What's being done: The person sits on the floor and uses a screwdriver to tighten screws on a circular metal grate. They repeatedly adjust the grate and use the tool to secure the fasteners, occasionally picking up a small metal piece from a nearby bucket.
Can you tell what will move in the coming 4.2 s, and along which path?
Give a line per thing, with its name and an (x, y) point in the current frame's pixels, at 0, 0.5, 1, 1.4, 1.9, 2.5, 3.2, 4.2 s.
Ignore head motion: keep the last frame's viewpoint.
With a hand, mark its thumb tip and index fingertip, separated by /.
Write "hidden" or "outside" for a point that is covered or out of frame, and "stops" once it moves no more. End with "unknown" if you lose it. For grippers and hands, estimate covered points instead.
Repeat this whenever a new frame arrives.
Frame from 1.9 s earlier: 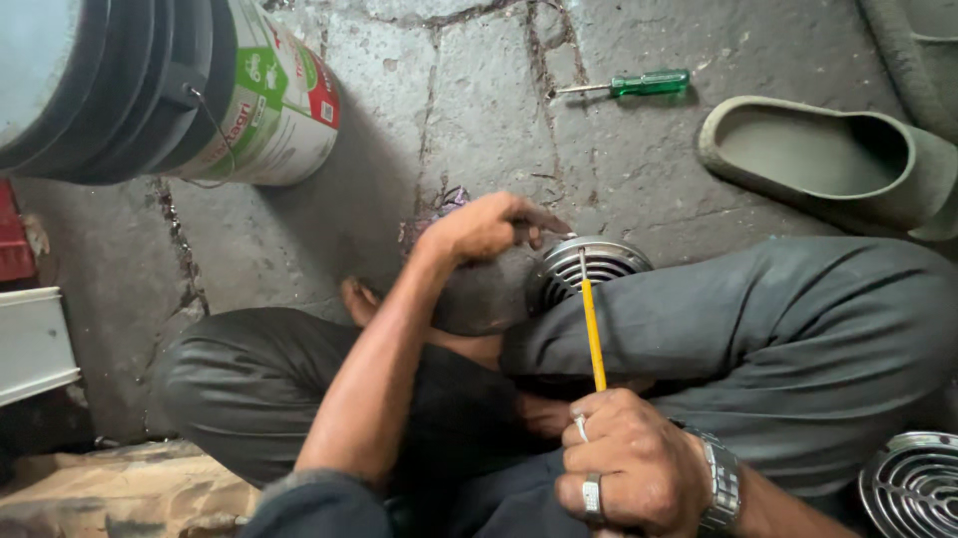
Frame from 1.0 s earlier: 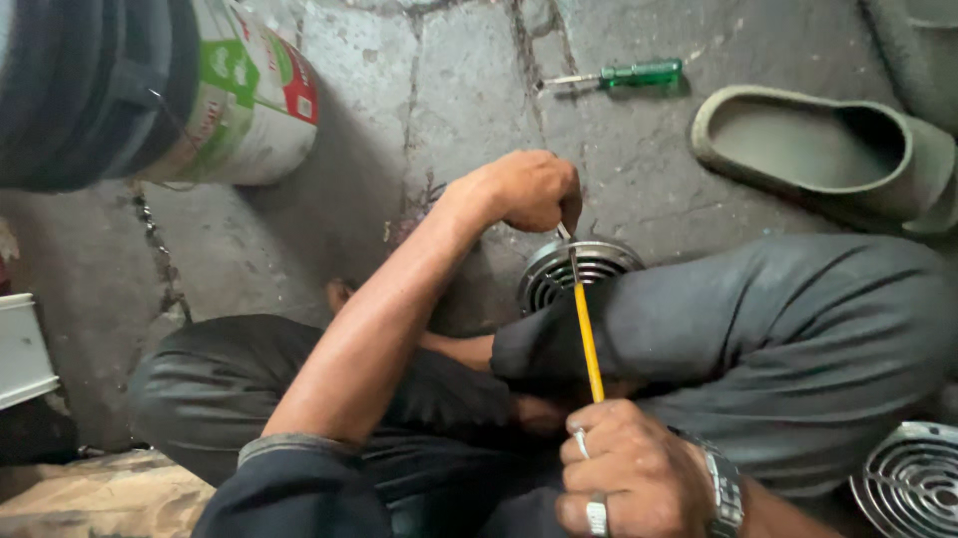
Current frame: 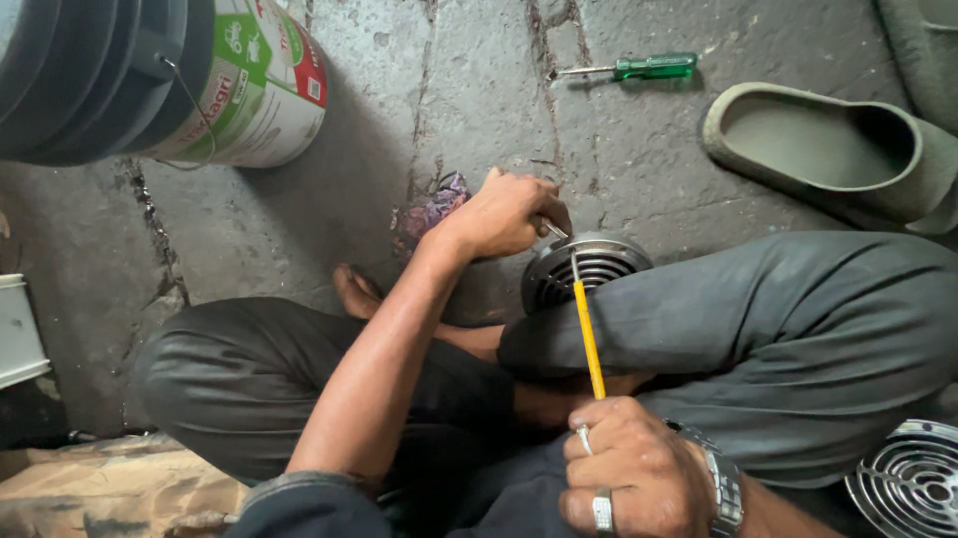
yellow-shaft screwdriver with green handle: (594, 371) (590, 371) (590, 372) (588, 377) (609, 364) (693, 369) (624, 377) (652, 363)
left hand: (534, 232)/(561, 234) (511, 246)/(562, 233) (513, 251)/(562, 233) (517, 252)/(557, 235) (522, 243)/(545, 228) (521, 234)/(537, 226) (519, 235)/(535, 227) (542, 205)/(569, 205)
right hand: outside/(607, 508) (568, 535)/(592, 508) (569, 530)/(592, 508) outside/(594, 521) (641, 518)/(634, 506) outside/(739, 503) (634, 523)/(624, 503) (647, 509)/(650, 495)

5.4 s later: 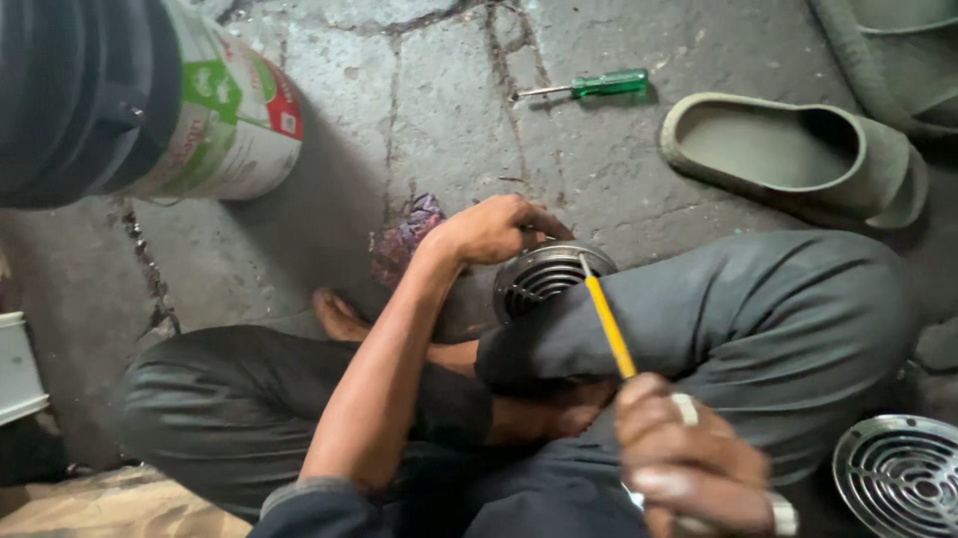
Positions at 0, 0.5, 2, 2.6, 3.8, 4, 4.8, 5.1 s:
yellow-shaft screwdriver with green handle: (623, 360) (597, 368) (615, 323) (644, 345) (629, 355) stops
left hand: (536, 245)/(565, 238) (570, 234)/(574, 232) (568, 237)/(576, 235) (568, 234)/(568, 229) (544, 247)/(571, 243) (540, 243)/(572, 237) (558, 226)/(571, 251) (552, 227)/(582, 246)
right hand: (604, 501)/(610, 486) outside/(546, 501) (699, 502)/(654, 485) (714, 515)/(695, 473) (654, 531)/(653, 502) (658, 528)/(657, 501) (658, 532)/(661, 501) outside/(662, 500)

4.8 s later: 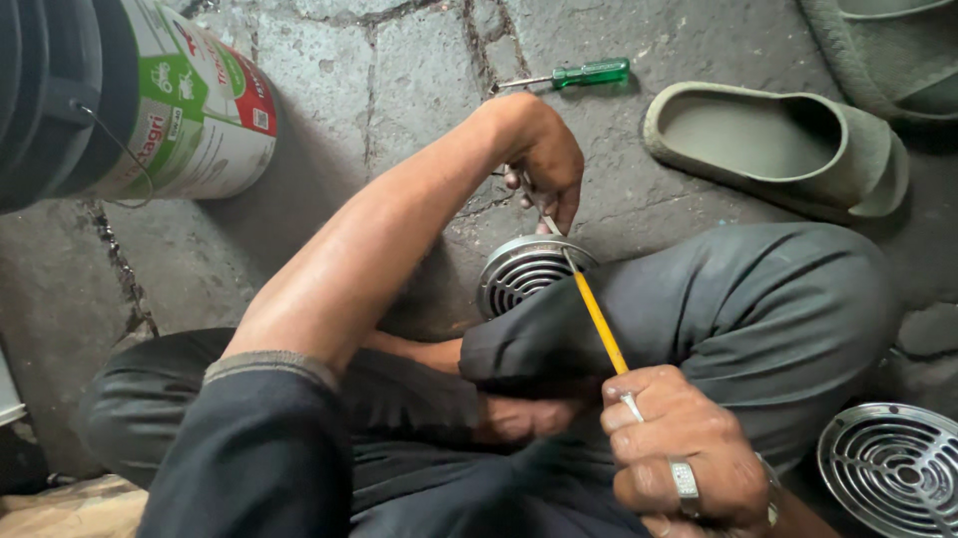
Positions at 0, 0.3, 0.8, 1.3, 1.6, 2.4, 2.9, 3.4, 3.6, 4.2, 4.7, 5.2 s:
yellow-shaft screwdriver with green handle: (614, 353) (612, 357) (602, 359) (599, 356) (593, 350) (707, 420) (739, 445) (590, 407) (562, 377) (548, 371) (544, 375) (541, 376)
small metal wrench: (545, 218) (548, 228) (542, 232) hidden hidden (607, 199) (480, 189) (502, 185) (527, 202) (528, 229) (536, 226) (544, 222)
left hand: (542, 219)/(556, 244) (536, 220)/(567, 239) (532, 232)/(560, 238) (534, 243)/(559, 240) (532, 241)/(554, 234) (599, 212)/(589, 205) (489, 199)/(500, 204) (493, 213)/(504, 185) (509, 226)/(538, 193) (498, 235)/(544, 225) (509, 225)/(557, 233) (547, 222)/(560, 239)
right hand: (637, 532)/(643, 498) outside/(643, 497) (590, 512)/(623, 498) (590, 516)/(616, 500) (604, 515)/(609, 490) outside outside outside (584, 524)/(585, 516) (555, 517)/(557, 511) (542, 527)/(559, 513) (544, 525)/(557, 514)

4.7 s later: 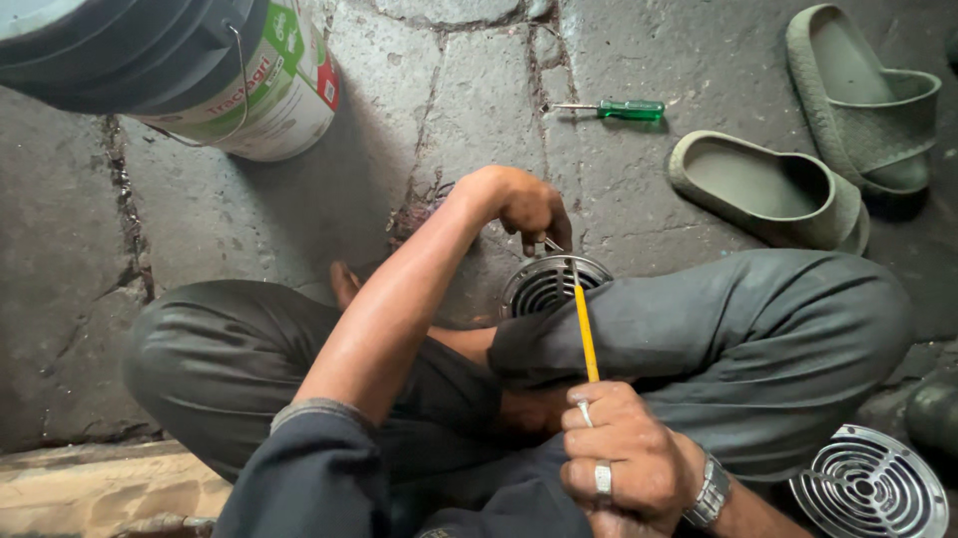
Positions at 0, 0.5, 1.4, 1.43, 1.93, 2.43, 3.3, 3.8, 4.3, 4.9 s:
yellow-shaft screwdriver with green handle: (590, 359) (588, 359) (571, 354) (573, 355) (574, 355) (583, 349) hidden hidden hidden (587, 333)
left hand: (528, 239)/(568, 253) (561, 242)/(568, 260) (550, 249)/(573, 252) (549, 250)/(575, 253) (534, 235)/(565, 249) (539, 258)/(563, 253) (540, 259)/(549, 256) (520, 246)/(533, 242) (527, 238)/(542, 235) (525, 261)/(535, 268)
right hand: (583, 499)/(599, 486) (586, 496)/(599, 486) (566, 489)/(578, 480) (568, 488)/(580, 479) (571, 490)/(585, 481) (585, 485)/(591, 467) unknown

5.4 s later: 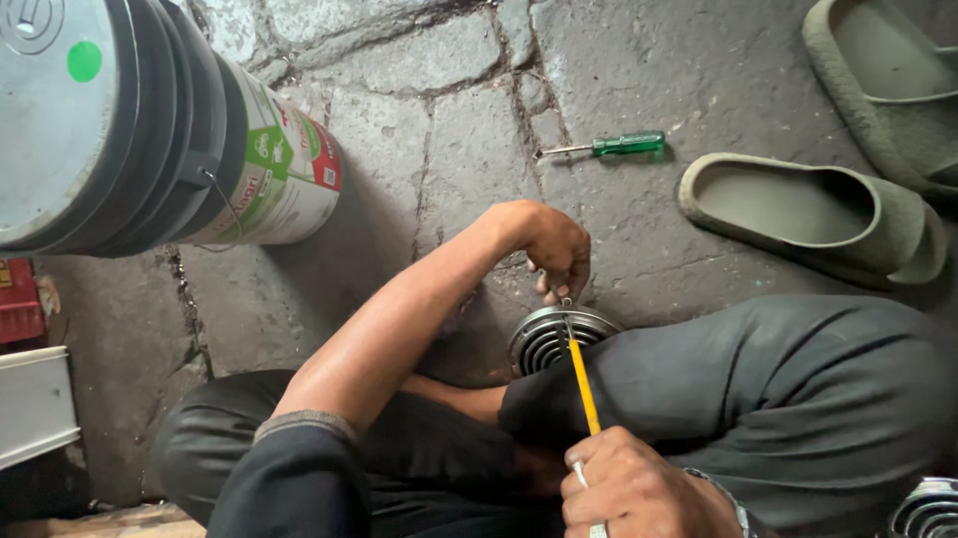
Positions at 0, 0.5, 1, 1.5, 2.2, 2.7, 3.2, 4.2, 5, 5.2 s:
yellow-shaft screwdriver with green handle: (590, 411) (592, 413) (596, 423) (584, 421) (580, 419) (653, 436) (654, 455) (597, 427) (594, 433) (588, 433)
small metal wrench: (564, 299) (549, 280) hidden hidden hidden hidden (531, 293) (586, 301) (580, 307) hidden
left hand: (557, 295)/(563, 304) (562, 304)/(560, 314) (556, 308)/(573, 317) (557, 308)/(573, 314) (542, 313)/(561, 314) (539, 311)/(559, 307) (524, 293)/(542, 289) (571, 294)/(591, 299) (574, 304)/(600, 314) (579, 304)/(599, 311)
right hand: outside/(628, 528) outside/(643, 531) outside/(652, 534) outside outside outside outside outside/(569, 514) outside/(562, 499) outside/(557, 498)

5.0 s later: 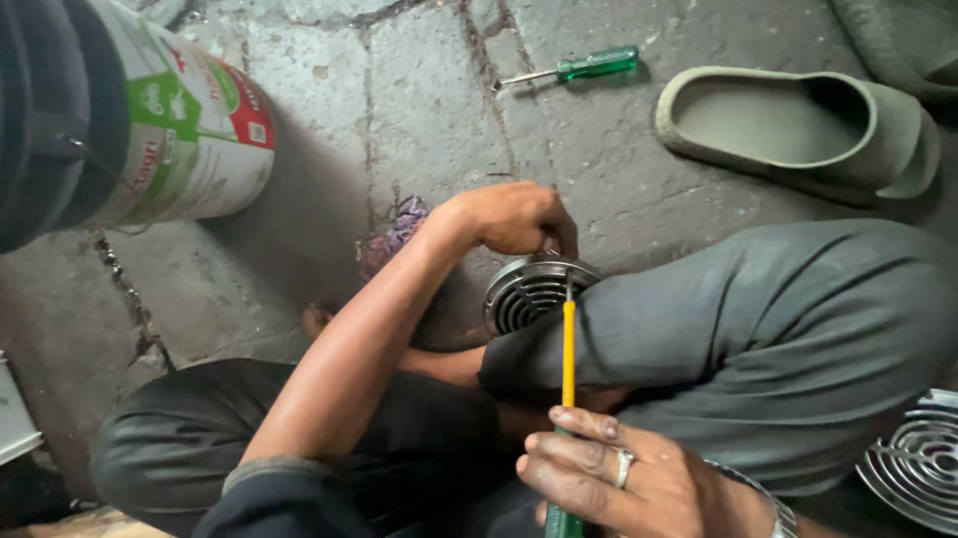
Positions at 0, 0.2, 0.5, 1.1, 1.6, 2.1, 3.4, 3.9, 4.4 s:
yellow-shaft screwdriver with green handle: (569, 392) (563, 391) (564, 396) (560, 392) (560, 393) (559, 391) (691, 393) (744, 448) (669, 442)
small metal wrench: (551, 253) hidden hidden hidden hidden hidden (560, 183) (594, 174) (491, 192)
left hand: (544, 251)/(572, 258) (549, 250)/(572, 255) (554, 246)/(548, 245) (545, 236)/(526, 248) (537, 241)/(525, 250) (523, 243)/(524, 254) (544, 210)/(541, 219) (569, 199)/(568, 199) (481, 218)/(494, 223)
right hand: (541, 502)/(538, 465) (539, 505)/(533, 464) (532, 510)/(532, 473) (497, 517)/(524, 478) (508, 510)/(496, 526) (518, 496)/(491, 530) (757, 483)/(792, 482) outside outside

